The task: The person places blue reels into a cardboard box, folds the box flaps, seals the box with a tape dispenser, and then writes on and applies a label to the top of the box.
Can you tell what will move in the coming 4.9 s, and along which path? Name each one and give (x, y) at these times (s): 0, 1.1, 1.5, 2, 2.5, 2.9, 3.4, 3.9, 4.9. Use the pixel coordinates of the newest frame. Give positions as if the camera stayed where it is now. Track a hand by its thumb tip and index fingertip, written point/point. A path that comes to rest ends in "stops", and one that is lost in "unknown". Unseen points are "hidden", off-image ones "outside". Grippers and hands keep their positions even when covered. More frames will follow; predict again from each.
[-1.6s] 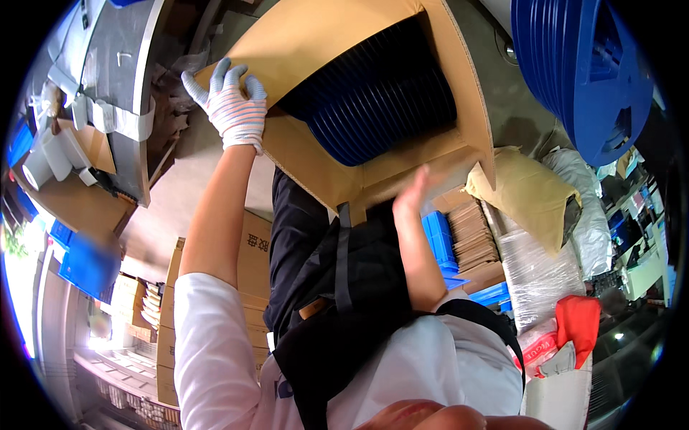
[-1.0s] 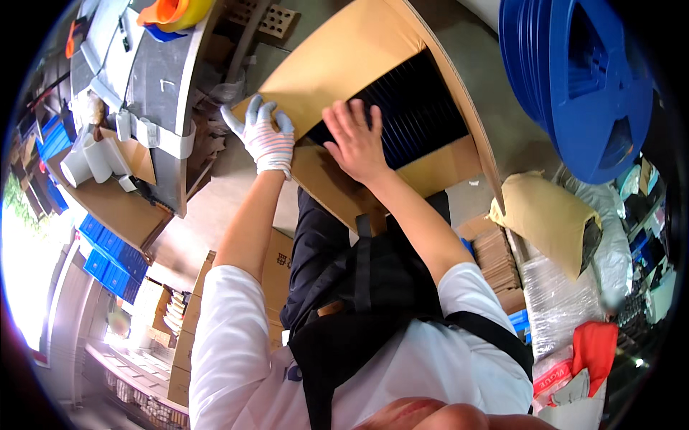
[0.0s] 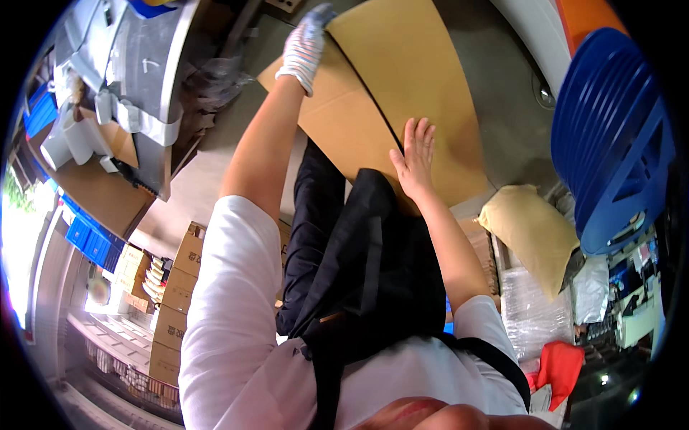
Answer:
large brown cardboard box: (382, 107) (385, 108) (383, 104) (383, 104) (383, 104) (383, 104) (383, 104) (393, 140) (387, 124)
blue and orange tape dispenser with yellow tape: (153, 5) outside (376, 102) (379, 111) (385, 107) (365, 76) (360, 73) (375, 122) (421, 193)
left hand: (320, 19)/(325, 8) (363, 31)/(361, 17) (348, 27)/(348, 9) (353, 69)/(362, 75) (330, 5)/(326, 9) (336, 4)/(330, 9) (371, 23)/(368, 11) (319, 34)/(308, 9) (397, 187)/(413, 179)
right hand: (390, 158)/(415, 124) (299, 12)/outside (401, 110)/(403, 105) (397, 134)/(397, 110) (382, 137)/(399, 114) (366, 94)/(386, 89) (361, 89)/(383, 89) (367, 144)/(385, 127) (401, 196)/(411, 195)

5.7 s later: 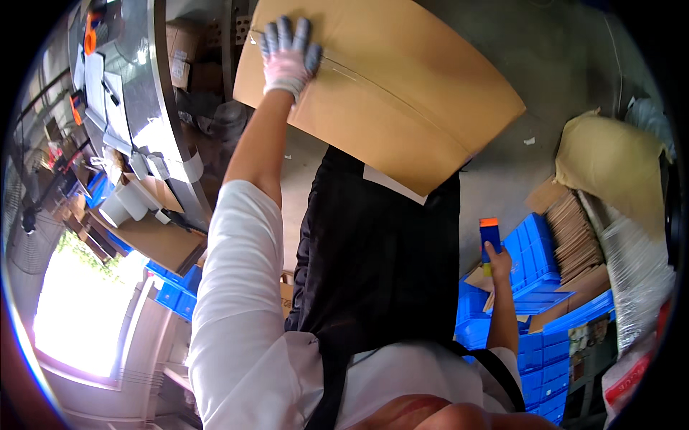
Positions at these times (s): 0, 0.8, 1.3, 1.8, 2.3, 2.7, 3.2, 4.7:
blue and orange tape dispenser with yellow tape: (490, 243) (130, 52) (119, 61) stops
strip of white printed labels: (156, 166) (156, 166) (156, 166) (175, 157) (161, 159) (145, 165) (146, 170) (127, 183)
white label backing paper: hidden hidden hidden (227, 137) (211, 137) (217, 141) (215, 154) (372, 205)
left hand: (322, 47)/(311, 20) (218, 173)/(199, 171) (225, 155)/(207, 151) (189, 138)/(171, 126) (186, 128)/(172, 120) (186, 125)/(165, 113) (180, 117)/(165, 107) (202, 161)/(181, 139)
right hand: (487, 245)/(492, 250) (168, 40)/(150, 34) (213, 148)/(199, 119) (228, 136)/(228, 119) (190, 118)/(210, 120) (198, 117)/(210, 122) (193, 119)/(198, 128) (384, 214)/(373, 196)

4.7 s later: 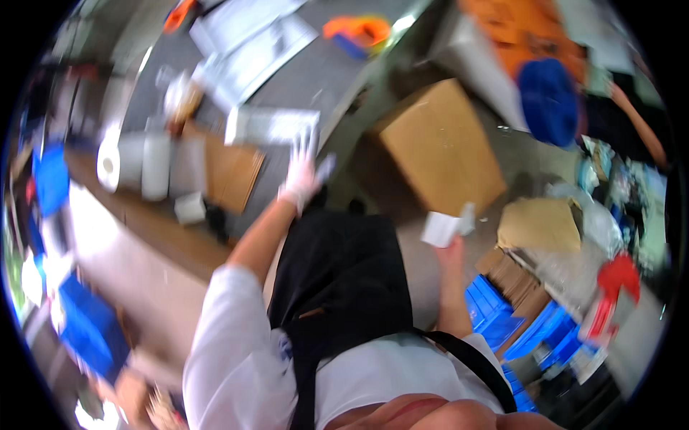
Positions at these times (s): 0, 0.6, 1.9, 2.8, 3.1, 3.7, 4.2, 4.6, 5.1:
strip of white printed labels: (274, 126) (262, 144) stops
white label backing paper: (447, 226) (438, 239) (536, 262) (613, 222) hidden hidden hidden hidden hidden
left hand: (337, 162)/(319, 134) (426, 220)/(437, 223) (540, 240)/(540, 239) (536, 172)/(532, 169) (537, 189)/(529, 185) (527, 251)/(520, 241) (523, 265)/(517, 260) (520, 263)/(514, 256) (513, 274)/(508, 266)
right hand: (455, 230)/(449, 220) (432, 264)/(449, 249) (534, 274)/(551, 265) (609, 214)/(612, 226) (544, 194)/(544, 191) (573, 237)/(563, 233) (559, 246)/(547, 241) (556, 245)/(544, 238) (524, 269)/(510, 262)

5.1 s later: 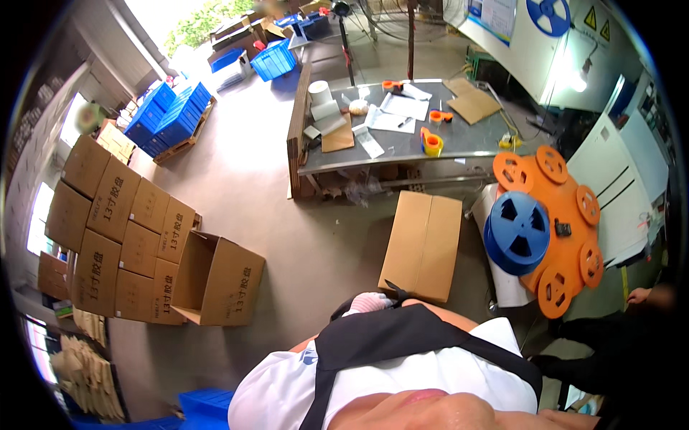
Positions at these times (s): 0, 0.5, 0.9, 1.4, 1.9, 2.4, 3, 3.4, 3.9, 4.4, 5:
small red and black marker stamp: hidden hidden hidden hidden hidden hidden hidden (375, 118) (375, 149) (407, 152) (392, 164)
left hand: (388, 310)/(392, 304) (342, 288)/(346, 285) (315, 262)/(319, 257) (313, 237)/(317, 229) (325, 179)/(329, 173) (346, 154)/(353, 149) (351, 147)/(359, 144) (340, 139)/(350, 136) (373, 156)/(376, 154) (371, 163)/(370, 159) (367, 160)/(369, 158)
right hand: (400, 321)/(396, 309) (341, 299)/(341, 289) (328, 274)/(334, 270) (312, 252)/(318, 253) (344, 205)/(348, 207) (344, 154)/(347, 157) (353, 165)/(359, 170) (376, 117)/(374, 117) (371, 147)/(375, 143) (405, 152)/(405, 153) (390, 165)/(392, 164)

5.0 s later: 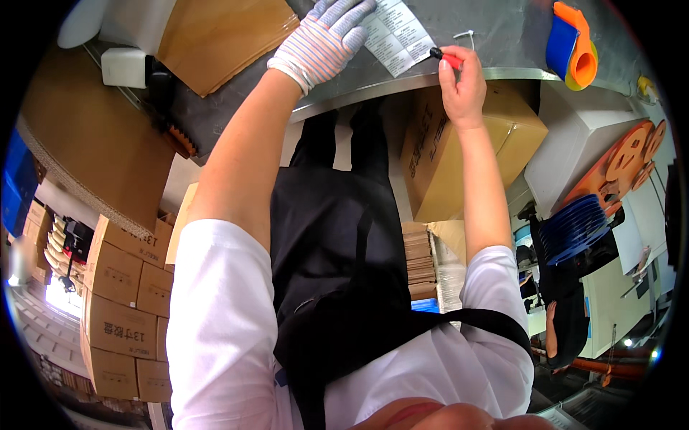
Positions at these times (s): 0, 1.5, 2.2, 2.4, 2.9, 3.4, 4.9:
small red and black marker stamp: (447, 58) (441, 58) (460, 76) (436, 85) (418, 74) (412, 65) (436, 43)
right hand: (441, 61)/(446, 52) (434, 61)/(444, 56) (446, 79)/(459, 71) (428, 88)/(440, 79) (412, 78)/(419, 70) (406, 72)/(413, 61) (424, 47)/(433, 36)

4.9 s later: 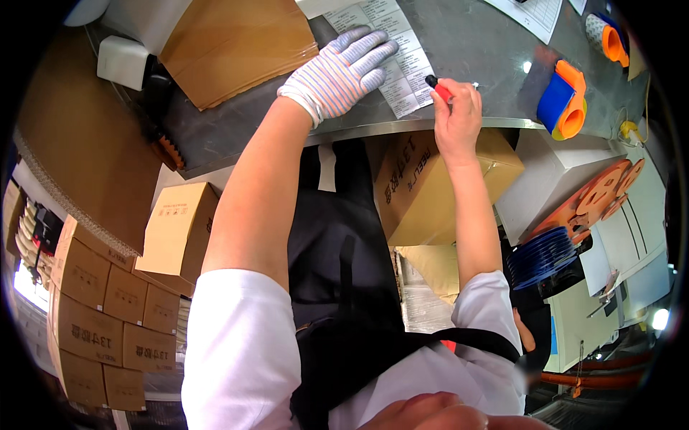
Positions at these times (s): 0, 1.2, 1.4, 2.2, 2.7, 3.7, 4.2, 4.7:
small red and black marker stamp: (439, 88) (438, 79) (432, 72) (411, 93) (403, 79) (397, 228) (402, 256) (366, 327)
left hand: (364, 80)/(372, 71) (364, 79)/(378, 68) (365, 77)/(386, 63) (371, 79)/(387, 64) (373, 81)/(381, 66) (373, 229)/(376, 214) (383, 261)/(385, 244) (345, 320)/(345, 299)
right hand: (427, 90)/(438, 81) (427, 82)/(439, 74) (422, 76)/(435, 69) (403, 96)/(414, 88) (403, 87)/(413, 77) (388, 233)/(398, 227) (395, 259)/(401, 255) (362, 334)/(359, 326)

